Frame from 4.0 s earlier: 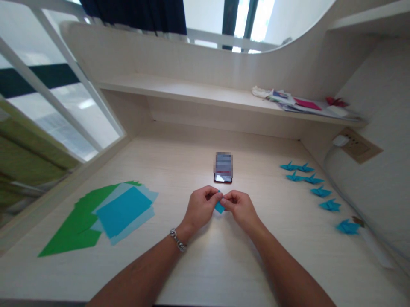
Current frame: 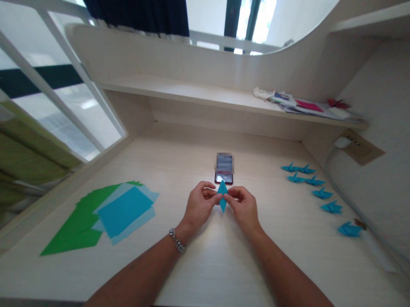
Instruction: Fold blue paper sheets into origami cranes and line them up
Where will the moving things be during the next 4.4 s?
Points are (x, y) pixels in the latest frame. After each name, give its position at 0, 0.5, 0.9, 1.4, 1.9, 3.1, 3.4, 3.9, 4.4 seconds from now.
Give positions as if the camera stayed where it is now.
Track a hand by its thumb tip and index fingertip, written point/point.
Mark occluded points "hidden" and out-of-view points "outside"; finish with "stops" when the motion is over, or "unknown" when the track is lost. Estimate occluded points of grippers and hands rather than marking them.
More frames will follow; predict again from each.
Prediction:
left hand: (224, 196)/(215, 189) (225, 197)/(224, 192) (223, 195)/(222, 189) (224, 197)/(222, 191) (224, 199)/(225, 196) (223, 196)/(216, 189) (224, 199)/(220, 188) (222, 193)/(217, 188) (212, 185)/(214, 179)
right hand: (225, 195)/(228, 192) (226, 195)/(222, 189) (228, 193)/(225, 189) (227, 194)/(229, 188) (228, 198)/(230, 195) (223, 196)/(228, 189) (221, 200)/(223, 203) (226, 195)/(229, 191) (232, 191)/(232, 191)

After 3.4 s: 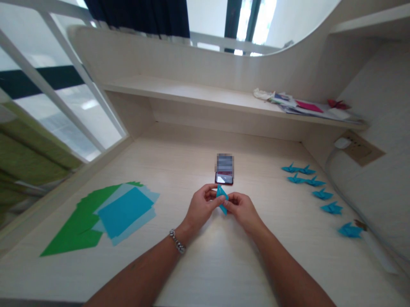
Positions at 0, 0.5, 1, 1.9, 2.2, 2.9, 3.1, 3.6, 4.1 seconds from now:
partly folded blue origami paper: (222, 198) (223, 196) (223, 193) (224, 194) (224, 197) (225, 199) (225, 204) stops
left hand: (224, 199)/(221, 189) (222, 193)/(217, 189) (213, 185)/(215, 179) (220, 190)/(218, 187) (225, 198)/(223, 192) (225, 198)/(225, 196) (226, 201)/(226, 199) stops
right hand: (221, 201)/(223, 203) (227, 195)/(230, 191) (232, 192)/(232, 191) (238, 186)/(235, 187) (228, 198)/(227, 192) (227, 200)/(227, 195) stops

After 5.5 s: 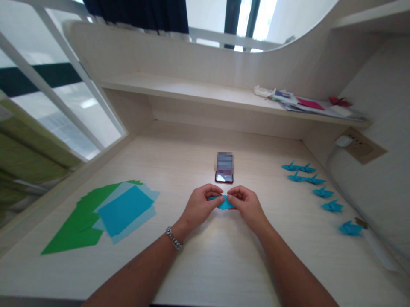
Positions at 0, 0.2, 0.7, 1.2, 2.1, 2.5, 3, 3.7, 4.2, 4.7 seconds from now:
partly folded blue origami paper: (225, 203) (226, 203) (224, 203) (225, 201) (225, 202) (226, 201) (224, 204) (225, 203) (226, 199) (223, 191)

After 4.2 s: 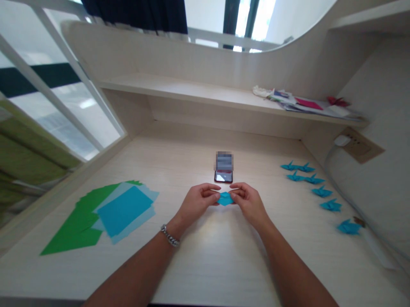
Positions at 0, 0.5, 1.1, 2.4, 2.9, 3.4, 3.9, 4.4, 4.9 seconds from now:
partly folded blue origami paper: (225, 199) (222, 191) (224, 193) (225, 203) (224, 202) (224, 203) (223, 200) stops
left hand: (222, 197)/(223, 190) (220, 192)/(220, 186) (218, 191)/(216, 183) (224, 199)/(226, 199) (222, 197)/(225, 195) (226, 199)/(225, 194) (223, 196)/(221, 193) stops
right hand: (230, 195)/(230, 188) (228, 194)/(223, 189) (228, 194)/(225, 191) (227, 199)/(224, 197) (228, 199)/(224, 198) (228, 200)/(224, 198) (228, 200)/(226, 199) (229, 200)/(225, 198) (230, 197)/(226, 195)

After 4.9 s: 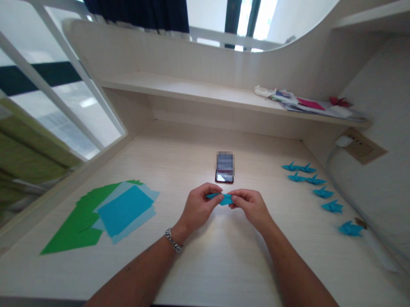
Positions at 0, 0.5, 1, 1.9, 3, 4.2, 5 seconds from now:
right hand: (231, 198)/(227, 196) (230, 198)/(228, 200) (229, 200)/(228, 205) (230, 199)/(228, 204) (227, 201)/(227, 205) (227, 200)/(227, 192) (227, 199)/(226, 194)

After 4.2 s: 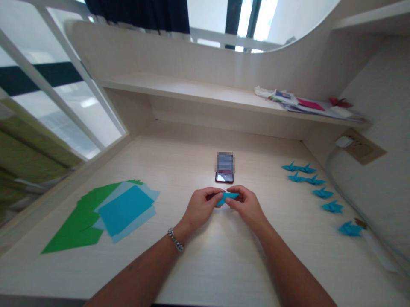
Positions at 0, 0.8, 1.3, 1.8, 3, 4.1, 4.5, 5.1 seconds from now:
left hand: (225, 195)/(227, 195) (224, 197)/(225, 193) (225, 201)/(227, 199) (222, 202)/(226, 201) (225, 199)/(223, 193) (225, 204)/(224, 195) stops

